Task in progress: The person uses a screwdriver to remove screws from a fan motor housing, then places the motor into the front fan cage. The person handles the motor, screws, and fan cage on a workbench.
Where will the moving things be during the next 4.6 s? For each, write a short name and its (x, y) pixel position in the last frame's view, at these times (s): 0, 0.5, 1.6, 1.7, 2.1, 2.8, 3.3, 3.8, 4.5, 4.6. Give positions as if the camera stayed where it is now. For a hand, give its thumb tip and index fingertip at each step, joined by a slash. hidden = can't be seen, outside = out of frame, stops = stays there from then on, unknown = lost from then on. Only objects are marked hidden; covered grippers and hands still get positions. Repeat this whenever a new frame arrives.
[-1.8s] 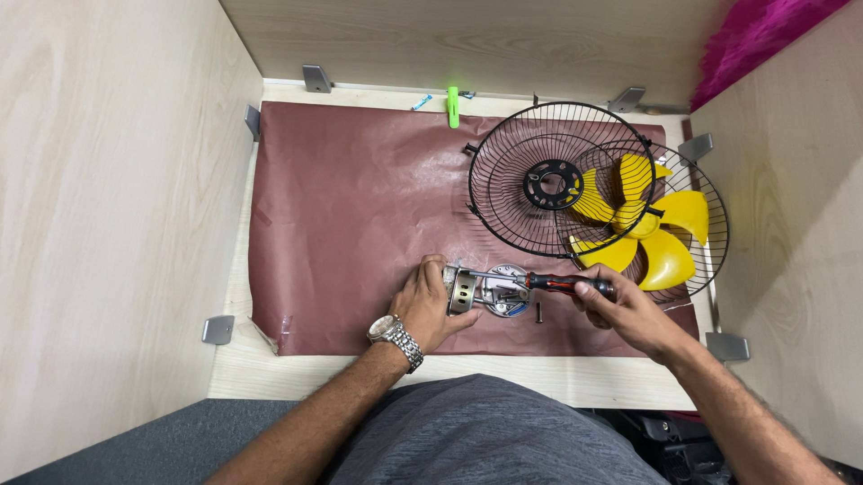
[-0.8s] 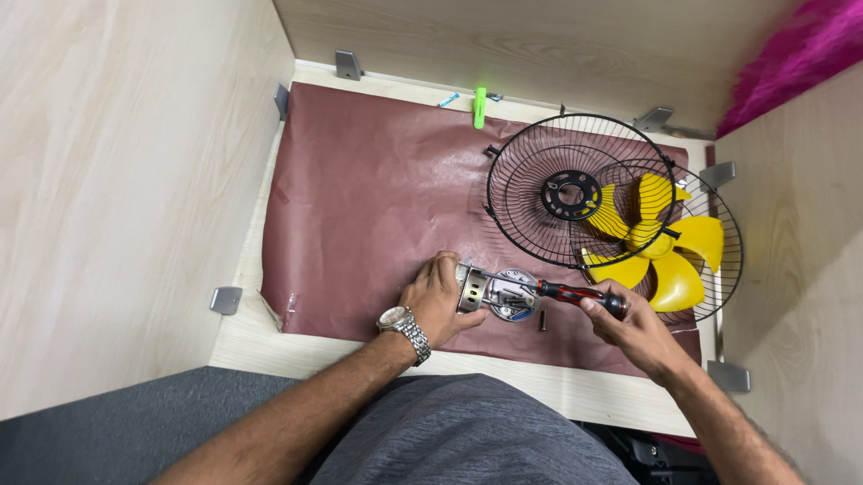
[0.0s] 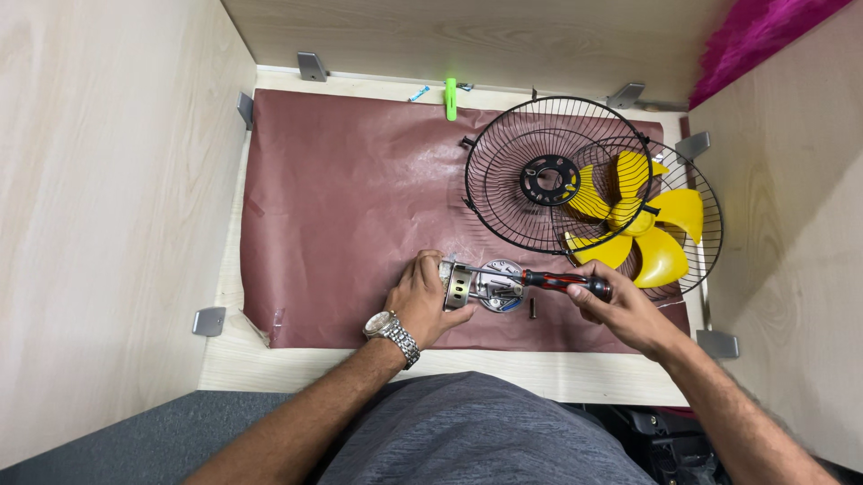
metal fan motor: (456, 286) (458, 285) (448, 269) (438, 262) (440, 263) (430, 276) (428, 272) (431, 286) stops
red and black screwdriver: (538, 279) (532, 292) (624, 284) (622, 288) (617, 295) (595, 292) (593, 304) stops
left hand: (472, 310)/(437, 256) (476, 317)/(437, 257) (456, 303)/(435, 237) (452, 293)/(413, 237) (449, 285)/(422, 234) (434, 310)/(408, 254) (404, 289)/(397, 254) (412, 314)/(405, 278) (414, 308)/(395, 285) (414, 309)/(395, 287)
right hand: (570, 291)/(569, 285) (571, 292)/(574, 321) (572, 302)/(571, 316) (582, 300)/(576, 316) (577, 305)/(556, 320) (549, 304)/(566, 313) (538, 295)/(543, 285) (519, 284)/(517, 277) stops

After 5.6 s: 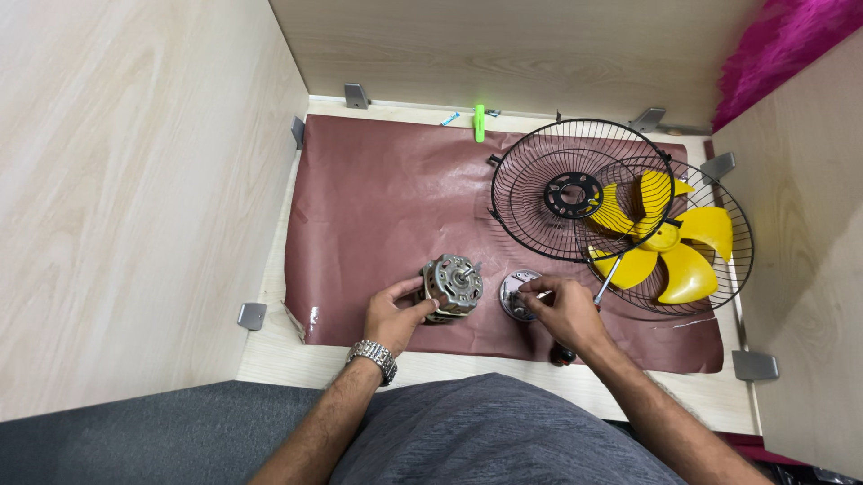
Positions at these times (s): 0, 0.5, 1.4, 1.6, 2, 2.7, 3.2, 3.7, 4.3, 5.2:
metal fan motor: (452, 286) (474, 281) (469, 291) (471, 290) (468, 290) stops
long metal screw: (541, 294) (504, 286) (489, 284) hidden hidden hidden hidden hidden (477, 299) hidden
left hand: (438, 302)/(423, 279) (469, 282)/(458, 265) (468, 290)/(461, 283) (470, 291)/(461, 282) (468, 291)/(462, 283) (464, 293)/(454, 279) (458, 297)/(456, 279) (455, 296)/(449, 283) stops
right hand: (525, 299)/(524, 289) (502, 294)/(503, 290) (489, 291)/(483, 287) (484, 291)/(480, 281) (486, 299)/(474, 284) (480, 295)/(483, 290) (469, 304)/(474, 295) (470, 304)/(473, 293) (478, 303)/(479, 292) (479, 309)/(480, 299)

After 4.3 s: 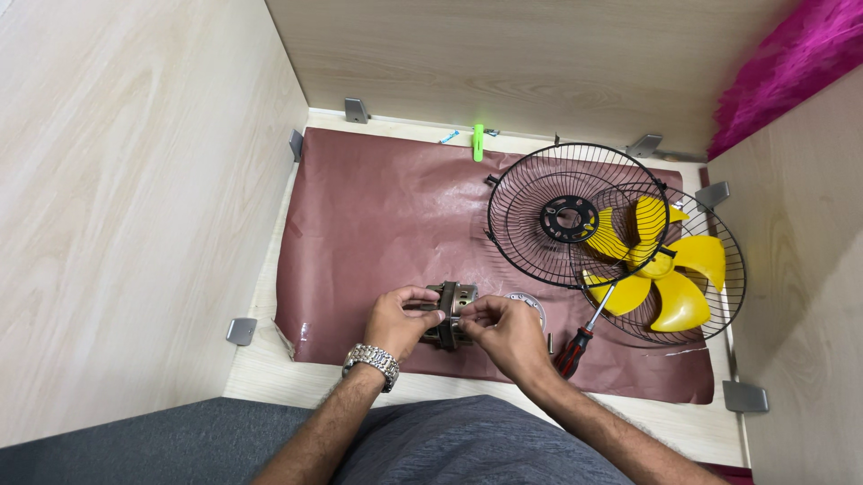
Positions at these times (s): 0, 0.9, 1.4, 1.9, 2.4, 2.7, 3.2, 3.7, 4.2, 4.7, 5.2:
metal fan motor: (450, 314) (449, 312) (447, 314) (451, 315) (451, 313) (452, 312) (453, 311) (460, 297) (464, 297) (459, 309) (461, 316)
long metal screw: (461, 318) hidden hidden hidden hidden (480, 312) (473, 312) hidden hidden hidden hidden
left hand: (439, 316)/(436, 299) (439, 318)/(436, 301) (440, 317)/(434, 300) (448, 316)/(441, 302) (446, 311)/(441, 297) (449, 310)/(442, 299) (449, 310)/(439, 304) (451, 305)/(440, 300) (449, 320)/(439, 319) (443, 330)/(434, 328) (448, 338)/(439, 335)
right hand: (463, 322)/(463, 311) (463, 328)/(464, 319) (459, 327)/(458, 313) (467, 329)/(467, 316) (463, 325)/(466, 316) (463, 320)/(466, 312) (466, 324)/(466, 309) (481, 348)/(466, 335) (476, 359)/(463, 346) (536, 307)/(541, 298) (535, 327)/(544, 312)

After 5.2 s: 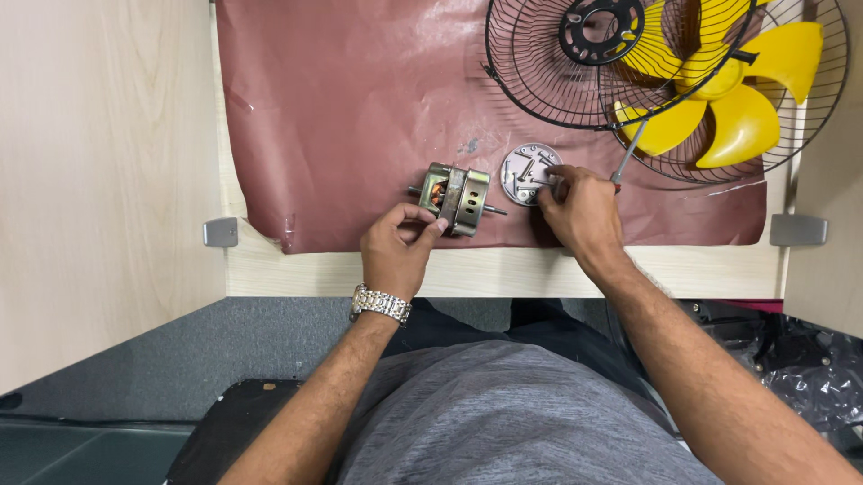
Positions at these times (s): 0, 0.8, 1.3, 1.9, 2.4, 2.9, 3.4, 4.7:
long metal screw: hidden hidden hidden hidden hidden hidden (499, 225) (462, 227)
left hand: (441, 223)/(430, 222) (441, 224)/(432, 223) (440, 223)/(430, 220) (442, 221)/(428, 219) (449, 224)/(444, 210) (458, 238)/(456, 219) (418, 216)/(414, 211) (431, 219)/(427, 214)
right hand: (544, 193)/(554, 172) (532, 201)/(541, 194) (529, 192)/(541, 190) (522, 200)/(533, 190) (472, 212)/(475, 206) (470, 223)/(471, 216) (469, 230)/(474, 221) (461, 236)/(465, 225)

